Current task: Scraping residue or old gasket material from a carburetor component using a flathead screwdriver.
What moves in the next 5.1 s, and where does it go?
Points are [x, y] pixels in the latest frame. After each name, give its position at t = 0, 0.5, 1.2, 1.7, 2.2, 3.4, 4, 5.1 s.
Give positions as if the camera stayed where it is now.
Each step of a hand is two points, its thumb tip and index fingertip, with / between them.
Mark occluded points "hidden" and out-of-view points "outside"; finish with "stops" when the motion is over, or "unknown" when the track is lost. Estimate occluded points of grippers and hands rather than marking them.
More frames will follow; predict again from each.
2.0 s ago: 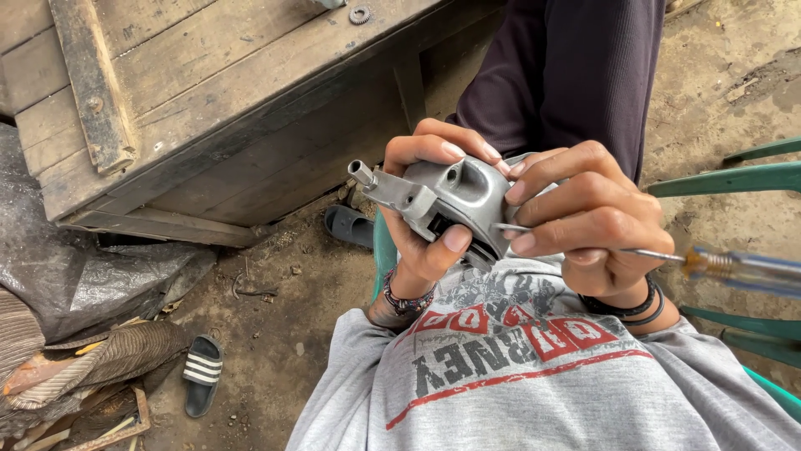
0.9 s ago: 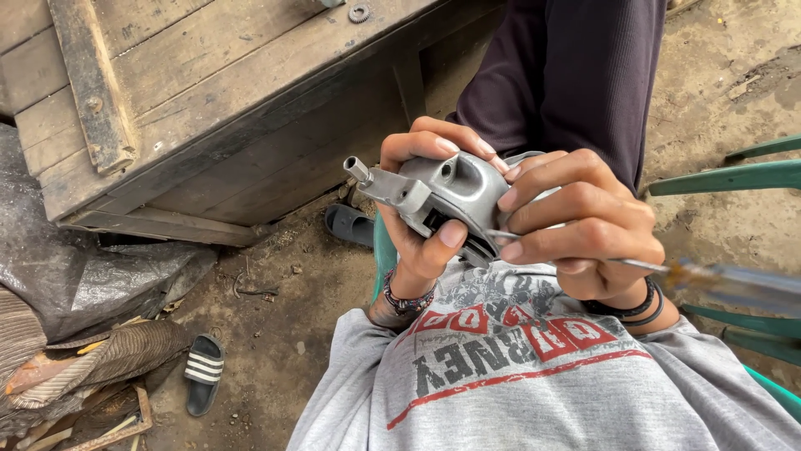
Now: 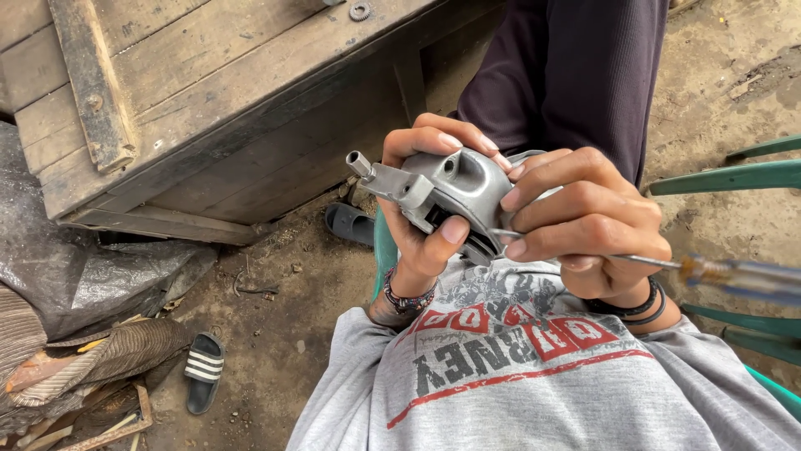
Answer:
grey metal carburetor component: [447, 198] [445, 198] [417, 170] [401, 157] [405, 146] [394, 151] [385, 150] [379, 149]
blue and amber handled flathead screwdriver: [670, 266] [675, 257] [638, 267] [626, 248] [629, 236] [643, 232] [609, 240] [594, 250]
left hand: [460, 220]/[451, 150] [460, 216]/[450, 149] [403, 173]/[404, 116] [360, 161]/[370, 105] [426, 180]/[409, 159] [397, 166]/[344, 109] [389, 162]/[339, 113] [382, 163]/[330, 114]
right hand: [580, 257]/[514, 248] [577, 257]/[522, 256] [539, 253]/[484, 241] [522, 229]/[477, 224] [533, 218]/[487, 208] [557, 202]/[540, 193] [519, 206]/[508, 205] [522, 204]/[500, 203]

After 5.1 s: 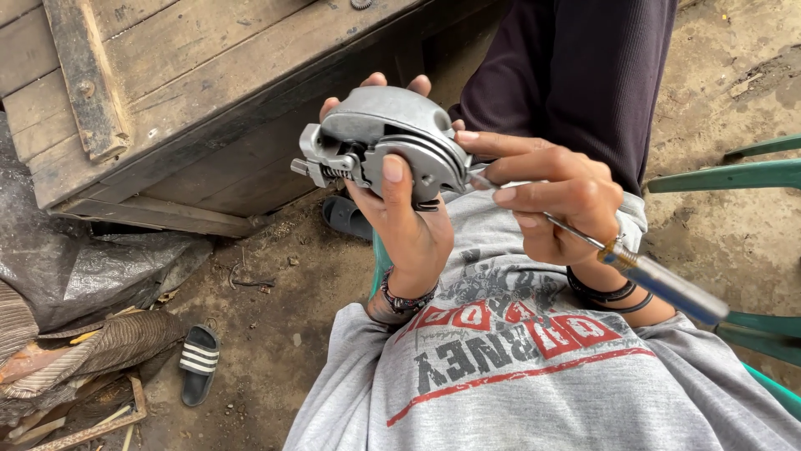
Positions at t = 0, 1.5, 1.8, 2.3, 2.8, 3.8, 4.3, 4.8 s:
grey metal carburetor component: [386, 143] [398, 141] [387, 142] [388, 142] [402, 141] [432, 152] [415, 174] [442, 178]
blue and amber handled flathead screwdriver: [607, 251] [635, 243] [616, 247] [617, 244] [645, 239] [651, 244] [634, 241] [668, 235]
left hand: [389, 158]/[334, 106] [404, 157]/[346, 99] [389, 155]/[335, 100] [390, 156]/[335, 100] [413, 155]/[353, 97] [461, 166]/[381, 88] [374, 191]/[349, 65] [421, 217]/[401, 80]
right hand: [534, 202]/[510, 201] [542, 210]/[520, 201] [519, 207]/[506, 206] [519, 210]/[506, 206] [545, 202]/[527, 196] [553, 205]/[530, 189] [529, 209]/[499, 196] [570, 219]/[538, 200]

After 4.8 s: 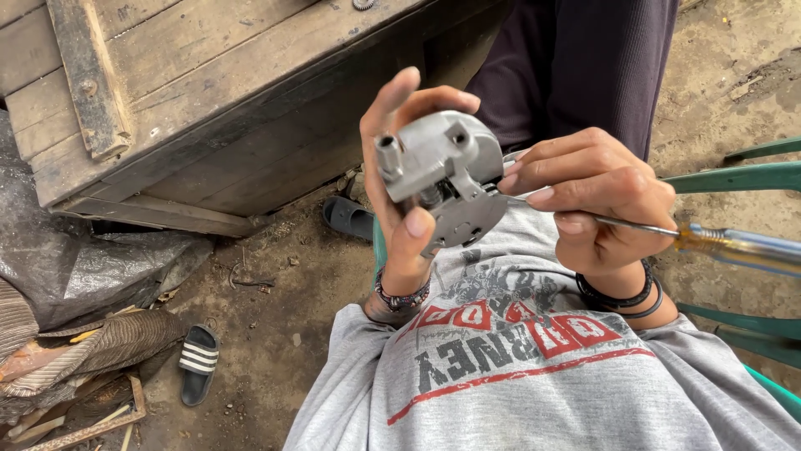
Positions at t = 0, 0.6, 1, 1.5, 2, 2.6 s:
grey metal carburetor component: [444, 175] [462, 184] [463, 178] [477, 179] [500, 171] [513, 188]
blue and amber handled flathead screwdriver: [670, 233] [674, 261] [676, 272] [687, 272] [671, 195] [705, 120]
left hand: [424, 214]/[404, 78] [445, 216]/[455, 124] [459, 214]/[453, 124] [494, 213]/[470, 130] [492, 164]/[499, 102] [520, 143]/[548, 134]
right hand: [572, 217]/[540, 198] [578, 233]/[554, 216] [560, 226]/[549, 204] [582, 223]/[567, 194] [530, 155]/[549, 165] [595, 140]/[630, 175]

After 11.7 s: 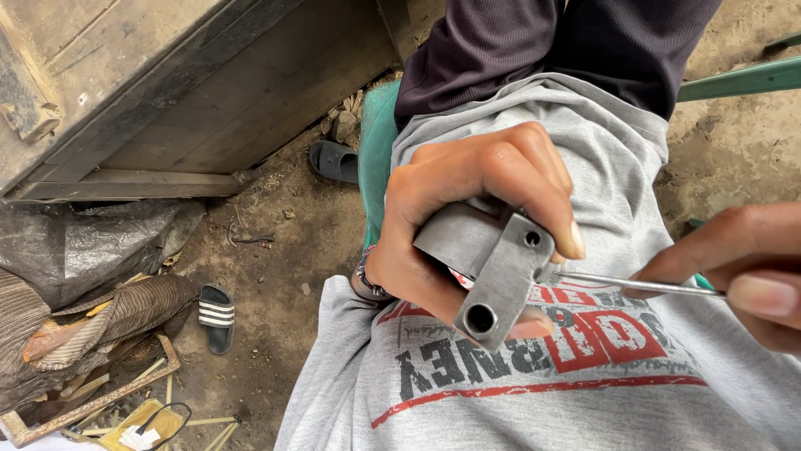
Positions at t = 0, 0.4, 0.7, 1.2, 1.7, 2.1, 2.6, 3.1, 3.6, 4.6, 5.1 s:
grey metal carburetor component: [491, 266] [482, 264] [481, 267] [494, 290] [478, 277] [461, 244] [468, 227] [472, 234] [469, 238] [472, 234] [467, 232]
black-handled screwdriver: [707, 293] [701, 288] [696, 296] [707, 309] [692, 292] [690, 263] [703, 263] [693, 255] [695, 266] [697, 269] [696, 263]
left hand: [555, 335]/[567, 242] [548, 328]/[556, 243] [547, 331]/[557, 246] [558, 351]/[568, 272] [552, 331]/[549, 255] [524, 295]/[527, 207] [473, 255]/[511, 166] [490, 272]/[523, 183] [511, 306]/[533, 203] [516, 298]/[539, 195] [515, 294]/[534, 195]
right hand: [726, 277]/[629, 289] [712, 291]/[637, 271] [718, 340]/[644, 267] [716, 294]/[641, 332] [705, 316]/[629, 269] [716, 268]/[697, 227] [681, 266]/[628, 238] [666, 252]/[600, 211] [672, 255]/[601, 237] [666, 267]/[596, 284] [656, 261]/[590, 253]

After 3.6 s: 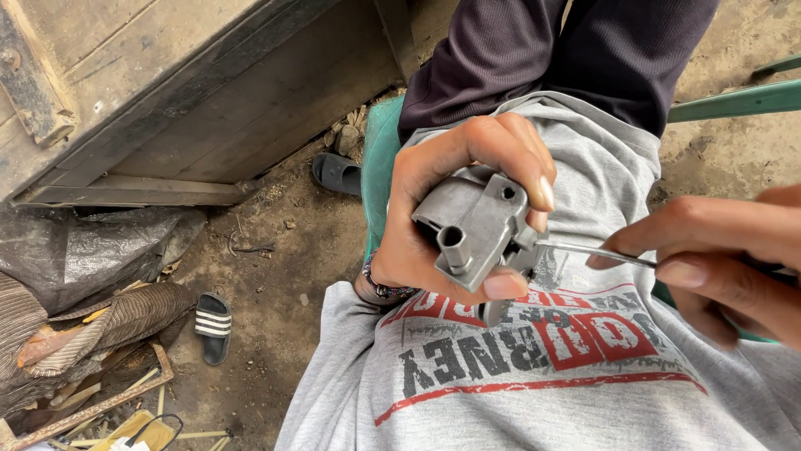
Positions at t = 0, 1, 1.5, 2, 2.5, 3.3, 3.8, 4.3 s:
grey metal carburetor component: [478, 232] [480, 228] [476, 227] [476, 228] [482, 229] [484, 210] [490, 199] [485, 215]
black-handled screwdriver: [688, 269] [690, 271] [689, 265] [689, 260] [697, 257] [692, 231] [694, 227] [685, 241]
left hand: [517, 291]/[536, 201] [522, 286]/[542, 194] [520, 283]/[537, 194] [518, 284]/[534, 194] [534, 286]/[544, 195] [540, 253]/[546, 173] [561, 231]/[548, 161] [542, 261]/[551, 186]
right hand: [666, 259]/[599, 243] [660, 267]/[595, 287] [651, 262]/[589, 257] [650, 257]/[599, 245] [662, 262]/[604, 237] [727, 225]/[620, 188] [679, 227]/[623, 182] [636, 240]/[569, 234]

